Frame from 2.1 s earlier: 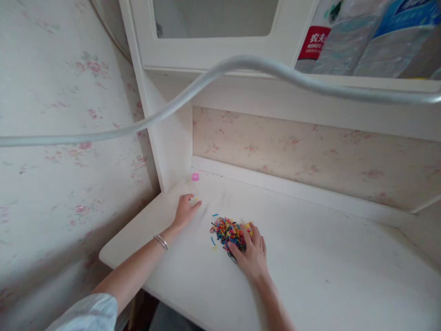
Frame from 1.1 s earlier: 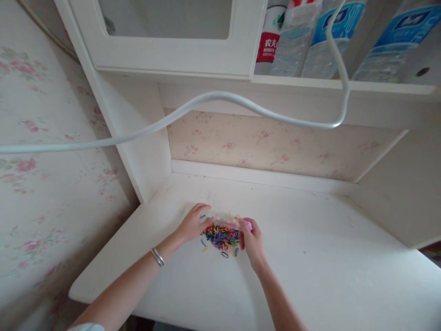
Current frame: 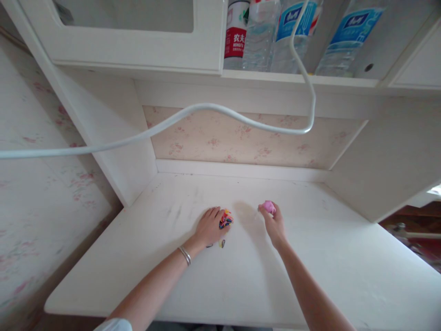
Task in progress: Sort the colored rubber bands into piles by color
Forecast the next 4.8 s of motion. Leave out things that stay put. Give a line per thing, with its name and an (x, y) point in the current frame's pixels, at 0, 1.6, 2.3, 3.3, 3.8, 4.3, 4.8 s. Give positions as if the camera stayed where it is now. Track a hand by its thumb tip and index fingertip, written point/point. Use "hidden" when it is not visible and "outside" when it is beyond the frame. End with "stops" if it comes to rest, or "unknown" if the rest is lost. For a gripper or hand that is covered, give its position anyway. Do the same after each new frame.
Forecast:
pile of multicolored rubber bands: (221, 222) (226, 212) (221, 212) stops
left hand: (229, 226)/(226, 212) (234, 217)/(232, 206) (215, 199)/(216, 196) (213, 217)/(209, 207) (203, 228)/(205, 228) (208, 223)/(210, 225) (201, 220)/(204, 221)

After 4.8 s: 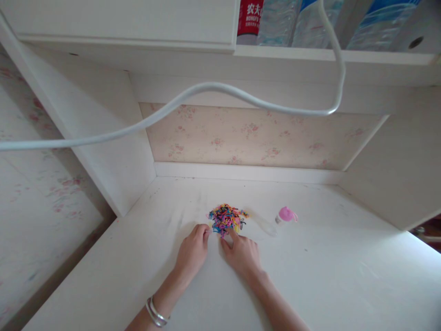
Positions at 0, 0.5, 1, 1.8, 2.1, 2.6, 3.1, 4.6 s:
left hand: (207, 233)/(210, 233) (200, 234)/(205, 230) (198, 235)/(201, 235) (198, 250)/(205, 247) (197, 251)/(204, 248) (202, 253)/(207, 249) (199, 239)/(203, 240) (209, 238)/(211, 236)
right hand: (225, 239)/(226, 232) (232, 236)/(229, 235) (234, 233)/(230, 234) (222, 256)/(224, 264) (221, 254)/(224, 264) (219, 259)/(223, 270) (241, 234)/(239, 238) (253, 220)/(250, 221)

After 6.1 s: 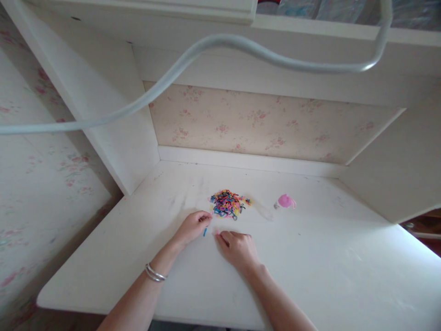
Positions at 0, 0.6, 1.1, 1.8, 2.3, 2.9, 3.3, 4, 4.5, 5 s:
yellow rubber band: hidden hidden (237, 212) (231, 236) (230, 235) (238, 238) (240, 237) stops
black rubber band: hidden hidden hidden hidden hidden (233, 216) (235, 217) (249, 222) (261, 236) (260, 238)
left hand: (211, 219)/(213, 220) (206, 213)/(208, 214) (202, 211)/(205, 211) (203, 212)/(207, 213) (204, 212)/(207, 213) (206, 227)/(207, 228) (201, 230)/(205, 230) (199, 227)/(204, 225) (200, 227)/(204, 228) (202, 216)/(203, 221)
right hand: (220, 234)/(224, 243) (242, 221)/(238, 219) (240, 213)/(239, 217) (233, 237)/(232, 243) (232, 240)/(231, 237) (244, 241)/(238, 242) (238, 221)/(237, 220) (252, 221)/(250, 227) (264, 241)/(260, 242) (265, 238)/(262, 238)

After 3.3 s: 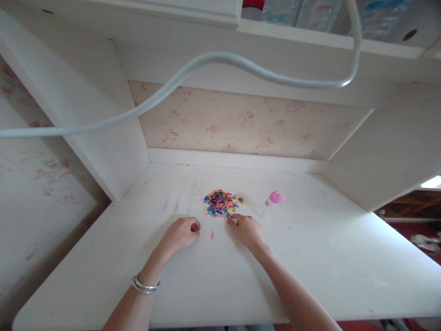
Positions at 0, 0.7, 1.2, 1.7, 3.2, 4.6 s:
black rubber band: (229, 216) (242, 220) (254, 233) (253, 235) (254, 238) (254, 238)
left hand: (195, 232)/(199, 232) (193, 229)/(198, 227) (194, 229)/(199, 229) (196, 218)/(197, 222) (218, 197)/(219, 200) (218, 190)/(218, 186)
right hand: (231, 220)/(231, 219) (245, 219)/(244, 224) (257, 237)/(254, 239) (258, 234)/(255, 235) (259, 228)/(253, 235) (259, 228)/(253, 234)

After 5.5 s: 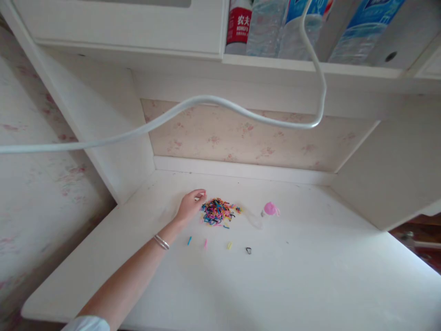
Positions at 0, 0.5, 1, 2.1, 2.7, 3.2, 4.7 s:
orange-red rubber band: (204, 195) (166, 234) stops
blue rubber band: (226, 227) (226, 227) (226, 227) (223, 226) (190, 239) stops
pink rubber band: hidden hidden hidden hidden hidden (216, 229) (206, 244)
left hand: (206, 196)/(206, 193) (167, 232)/(168, 233) (169, 239)/(168, 236) (160, 258)/(163, 255) (160, 258)/(164, 256) (161, 259)/(164, 257) (196, 238)/(196, 241)

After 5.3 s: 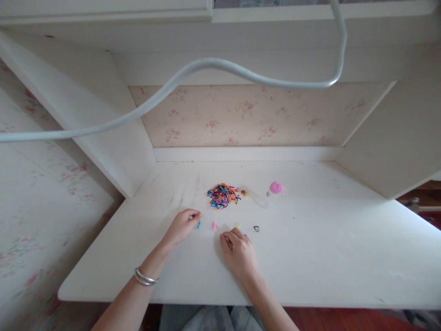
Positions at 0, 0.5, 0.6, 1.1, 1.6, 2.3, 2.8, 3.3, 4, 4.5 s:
yellow rubber band: hidden hidden hidden (206, 219) (238, 219) (235, 219) (235, 219) (237, 222) (236, 227) (236, 227)
left hand: (201, 214)/(203, 217) (197, 216)/(199, 218) (197, 216)/(199, 217) (207, 217)/(209, 221) (239, 218)/(236, 226) (201, 230)/(200, 225) (195, 224)/(198, 226) (190, 237)/(192, 237) (198, 243)/(203, 232) (199, 241)/(199, 226)
right hand: (225, 235)/(221, 241) (224, 236)/(221, 242) (224, 236)/(220, 241) (220, 247)/(217, 254) (216, 261)/(215, 270) (215, 260)/(212, 269) (245, 217)/(241, 218) (243, 217)/(241, 221) (242, 238)/(239, 241) (241, 248)/(237, 249)

